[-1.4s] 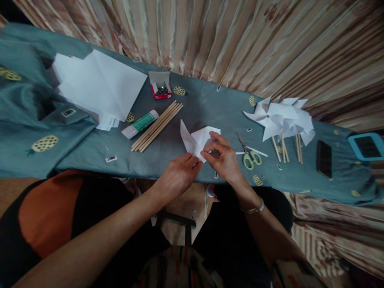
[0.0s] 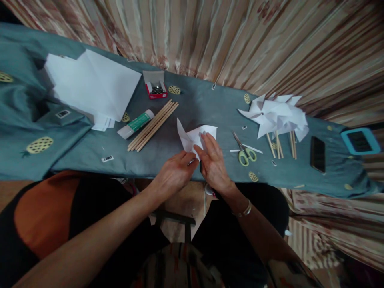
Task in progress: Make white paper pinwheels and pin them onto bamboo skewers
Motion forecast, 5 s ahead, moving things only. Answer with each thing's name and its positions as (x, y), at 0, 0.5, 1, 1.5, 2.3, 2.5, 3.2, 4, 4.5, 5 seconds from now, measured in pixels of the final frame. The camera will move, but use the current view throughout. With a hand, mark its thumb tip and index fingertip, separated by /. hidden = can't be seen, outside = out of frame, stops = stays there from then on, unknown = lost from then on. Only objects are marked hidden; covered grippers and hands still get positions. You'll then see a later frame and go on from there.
white paper pinwheel: (194, 143) (195, 143) (197, 143) (199, 143) (198, 144) stops
left hand: (191, 166)/(194, 165) (193, 167)/(195, 165) (193, 167)/(195, 165) (187, 154)/(189, 155) (196, 166)/(193, 167) (194, 166)/(193, 168) (194, 169)/(191, 173) stops
right hand: (203, 157)/(191, 146) (201, 156)/(190, 145) (212, 136)/(210, 122) (222, 138)/(221, 127) (219, 154)/(219, 144) (221, 155)/(219, 143) (214, 159)/(214, 156) (205, 151)/(202, 152) stops

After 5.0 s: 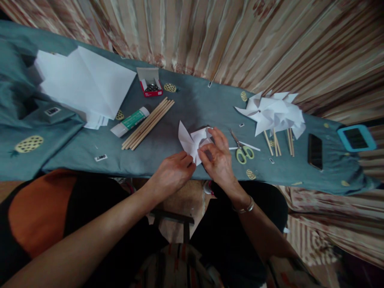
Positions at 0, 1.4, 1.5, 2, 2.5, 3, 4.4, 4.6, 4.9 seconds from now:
left hand: (190, 168)/(189, 171) (190, 170)/(189, 173) (190, 170)/(189, 173) (190, 168)/(190, 172) (176, 144)/(179, 145) (174, 148)/(176, 148) (202, 145)/(194, 142) stops
right hand: (200, 150)/(196, 151) (199, 152)/(191, 148) (199, 152)/(191, 148) (200, 156)/(192, 148) (185, 169)/(192, 148) (191, 166)/(193, 149) (183, 177)/(193, 141) (187, 179)/(196, 142) (193, 177)/(196, 143)

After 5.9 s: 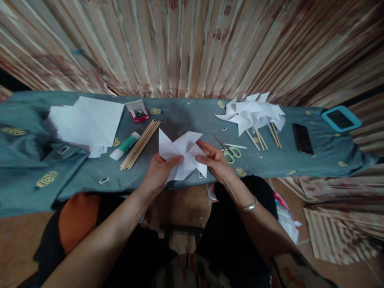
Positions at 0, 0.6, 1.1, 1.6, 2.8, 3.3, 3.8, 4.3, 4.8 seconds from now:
white paper pinwheel: (184, 156) (189, 155) (190, 155) (189, 153) (188, 152) (177, 153) (139, 134) (66, 114) (65, 113)
left hand: (187, 157)/(182, 152) (191, 159)/(187, 155) (192, 159)/(188, 155) (190, 158)/(186, 154) (192, 158)/(186, 153) (181, 155)/(175, 151) (141, 138)/(136, 133) (75, 118)/(58, 111) (73, 118)/(56, 108)
right hand: (195, 158)/(194, 142) (193, 159)/(194, 144) (191, 157)/(195, 148) (190, 157)/(194, 148) (188, 157)/(195, 148) (218, 140)/(213, 140) (186, 142)/(183, 143) (139, 110)/(138, 112) (138, 111)/(139, 112)

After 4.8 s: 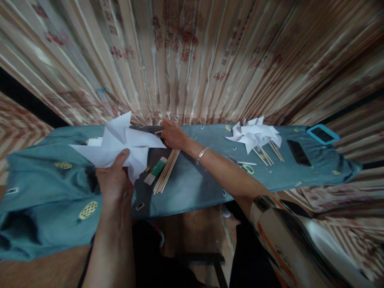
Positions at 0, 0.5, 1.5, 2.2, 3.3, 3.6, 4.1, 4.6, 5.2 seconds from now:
white paper pinwheel: (125, 147) (135, 146) (137, 146) (136, 146) (131, 145) (150, 148) (188, 158) (194, 160) (200, 165)
left hand: (132, 151)/(118, 143) (142, 150)/(130, 145) (145, 150)/(131, 144) (144, 149)/(131, 143) (139, 150)/(127, 144) (157, 149)/(146, 148) (192, 160)/(184, 159) (196, 163)/(190, 159) (203, 167)/(197, 163)

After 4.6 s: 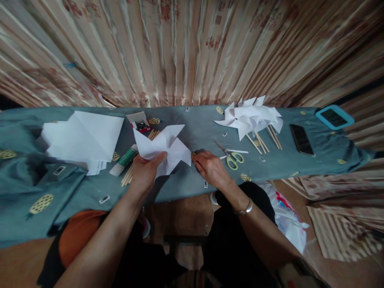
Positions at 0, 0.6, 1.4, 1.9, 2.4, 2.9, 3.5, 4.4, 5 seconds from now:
white paper pinwheel: (166, 150) (172, 155) (175, 159) (175, 158) (176, 159) (179, 161) stops
left hand: (167, 152)/(162, 148) (175, 158)/(169, 153) (179, 163)/(173, 160) (179, 165)/(173, 162) (181, 165)/(175, 159) (182, 168)/(178, 163) (183, 168)/(180, 164) (182, 167)/(177, 165) (182, 167)/(177, 165)
right hand: (195, 161)/(191, 165) (186, 166)/(185, 167) (184, 166)/(182, 168) (182, 166)/(181, 167) (182, 166)/(185, 160) (181, 169)/(194, 141) (182, 168)/(196, 141) (181, 167)/(194, 143) (181, 167)/(193, 143)

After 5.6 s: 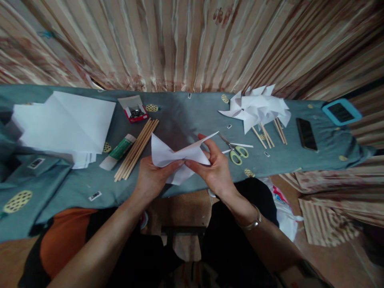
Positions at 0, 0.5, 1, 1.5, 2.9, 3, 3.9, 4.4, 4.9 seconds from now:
white paper pinwheel: (182, 157) (181, 157) (182, 157) (181, 157) (181, 157) (182, 157) (183, 158) (184, 159) (206, 148)
small metal thumbtack: (184, 161) (183, 159) (183, 159) (183, 159) (182, 160) (183, 159) (185, 161) (186, 161) (208, 149)
left hand: (184, 161)/(178, 159) (182, 160)/(178, 160) (183, 161)/(179, 159) (184, 162)/(179, 158) (184, 160)/(178, 158) (184, 161)/(178, 158) (188, 162)/(181, 161) (189, 162)/(182, 159) (160, 142)/(159, 138)
right hand: (183, 162)/(197, 136) (182, 160)/(193, 141) (184, 160)/(191, 141) (183, 161)/(189, 144) (184, 160)/(189, 143) (184, 160)/(190, 143) (186, 162)/(191, 149) (188, 163)/(192, 150) (209, 152)/(212, 141)

